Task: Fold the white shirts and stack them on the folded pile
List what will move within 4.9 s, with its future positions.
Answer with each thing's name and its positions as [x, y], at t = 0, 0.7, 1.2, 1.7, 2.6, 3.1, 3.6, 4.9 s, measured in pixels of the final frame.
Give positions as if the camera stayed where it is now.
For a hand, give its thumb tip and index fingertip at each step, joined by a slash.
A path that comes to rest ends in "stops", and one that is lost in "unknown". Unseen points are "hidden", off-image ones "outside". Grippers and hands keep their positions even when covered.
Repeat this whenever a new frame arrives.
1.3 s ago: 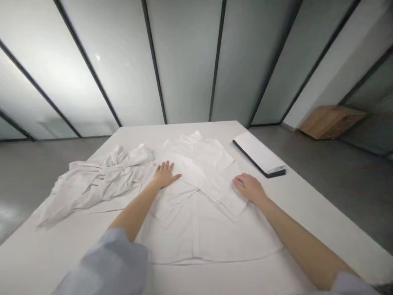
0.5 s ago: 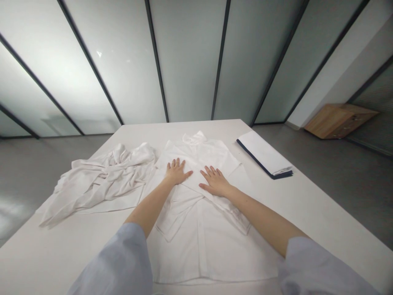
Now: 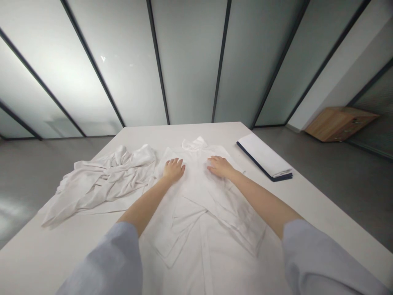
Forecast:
white collared shirt: [200, 205] [201, 223] [200, 223] [202, 223] [201, 216] [201, 195] [199, 179] [198, 168]
left hand: [184, 167]/[182, 162] [184, 189]/[180, 179] [184, 161]/[182, 159] [180, 162]/[183, 159] [199, 180]/[189, 170] [198, 169]/[189, 160] [194, 166]/[188, 163] [196, 182]/[192, 168]
right hand: [208, 168]/[207, 160] [214, 186]/[215, 179] [209, 158]/[206, 157] [213, 158]/[209, 158] [202, 161]/[206, 154] [204, 170]/[209, 162] [202, 172]/[208, 162] [210, 179]/[211, 171]

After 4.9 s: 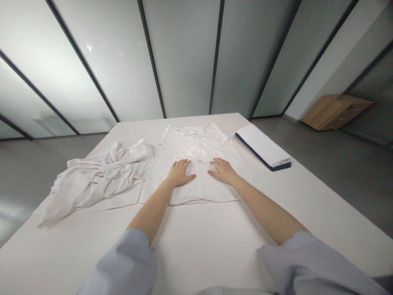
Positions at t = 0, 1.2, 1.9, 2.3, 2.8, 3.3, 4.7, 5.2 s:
white collared shirt: [196, 161] [198, 160] [198, 160] [197, 162] [198, 161] [197, 158] [195, 169] [199, 169]
left hand: [195, 175]/[191, 161] [181, 184]/[179, 183] [192, 197]/[189, 187] [195, 204]/[192, 187] [197, 193]/[198, 193] [167, 190]/[177, 179] [160, 141]/[156, 133] [185, 169]/[178, 161]
right hand: [209, 172]/[210, 163] [219, 183]/[217, 180] [213, 191]/[213, 187] [208, 201]/[206, 187] [205, 199]/[203, 193] [229, 184]/[217, 173] [218, 133]/[219, 124] [213, 166]/[215, 159]

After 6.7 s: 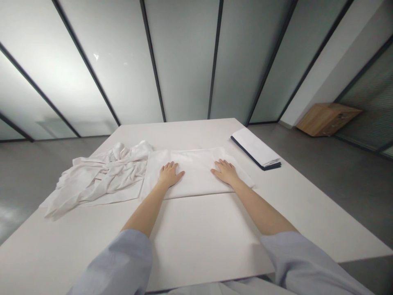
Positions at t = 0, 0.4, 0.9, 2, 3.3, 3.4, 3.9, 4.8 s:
left hand: [182, 172]/[177, 164] [184, 174]/[185, 165] [188, 162]/[182, 155] [194, 179]/[190, 163] [184, 184]/[181, 172] [186, 182]/[181, 171] [181, 165]/[177, 162] [172, 162]/[165, 155]
right hand: [212, 170]/[215, 163] [212, 172]/[214, 166] [197, 160]/[199, 154] [198, 166]/[199, 159] [202, 171]/[202, 166] [199, 175]/[198, 170] [214, 160]/[211, 158] [215, 161]/[216, 158]

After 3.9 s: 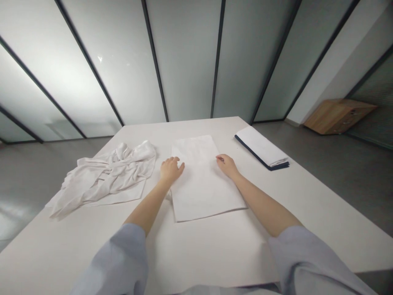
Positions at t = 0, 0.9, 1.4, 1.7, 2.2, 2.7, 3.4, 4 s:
white collared shirt: [200, 174] [196, 173] [196, 176] [196, 176] [197, 175] [196, 149] [196, 159] [195, 159]
left hand: [183, 165]/[179, 163] [174, 162]/[168, 155] [174, 168]/[177, 160] [177, 169]/[176, 158] [178, 169]/[178, 165] [173, 133]/[172, 131] [176, 175]/[179, 166] [176, 168]/[174, 163]
right hand: [217, 160]/[214, 158] [218, 161]/[219, 158] [219, 166]/[213, 159] [220, 169]/[213, 159] [220, 169]/[214, 162] [224, 129]/[221, 127] [220, 173]/[214, 168] [218, 172]/[216, 164]

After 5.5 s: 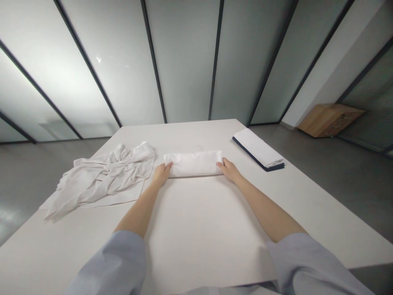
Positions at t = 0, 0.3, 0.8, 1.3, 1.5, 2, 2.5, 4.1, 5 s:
white collared shirt: [193, 164] [193, 167] [195, 167] [193, 167] [189, 166] [199, 169] [199, 171] [260, 145] [263, 145]
left hand: [171, 163]/[170, 169] [171, 164]/[168, 164] [190, 165]/[188, 157] [188, 164]/[182, 158] [172, 161]/[167, 155] [162, 161]/[159, 157] [162, 161]/[160, 157] [165, 164]/[163, 160] [172, 165]/[173, 164]
right hand: [217, 163]/[217, 165] [217, 164]/[219, 162] [203, 162]/[203, 153] [197, 164]/[202, 159] [197, 163]/[205, 160] [202, 167]/[208, 163] [206, 169]/[206, 166] [264, 141]/[271, 141] [217, 165]/[215, 161]

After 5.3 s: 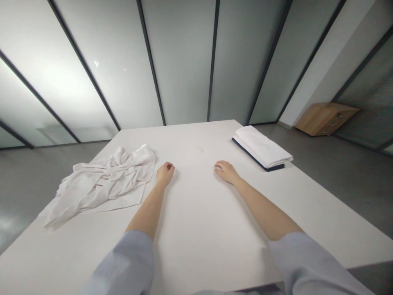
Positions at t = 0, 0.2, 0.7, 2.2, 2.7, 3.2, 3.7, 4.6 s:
white collared shirt: [104, 179] [104, 179] [104, 179] [139, 142] [206, 161] [204, 160] [196, 165] [196, 165]
left hand: [172, 167]/[173, 167] [172, 167]/[173, 167] [172, 167]/[173, 167] [132, 120]/[138, 122] [197, 169]/[192, 164] [185, 169]/[184, 163] [195, 175]/[185, 165] [193, 174]/[182, 165]
right hand: [216, 170]/[213, 167] [216, 170]/[214, 167] [216, 169]/[214, 167] [215, 168]/[214, 167] [233, 157]/[232, 152] [218, 166]/[222, 166] [200, 181]/[202, 183] [204, 175]/[201, 172]

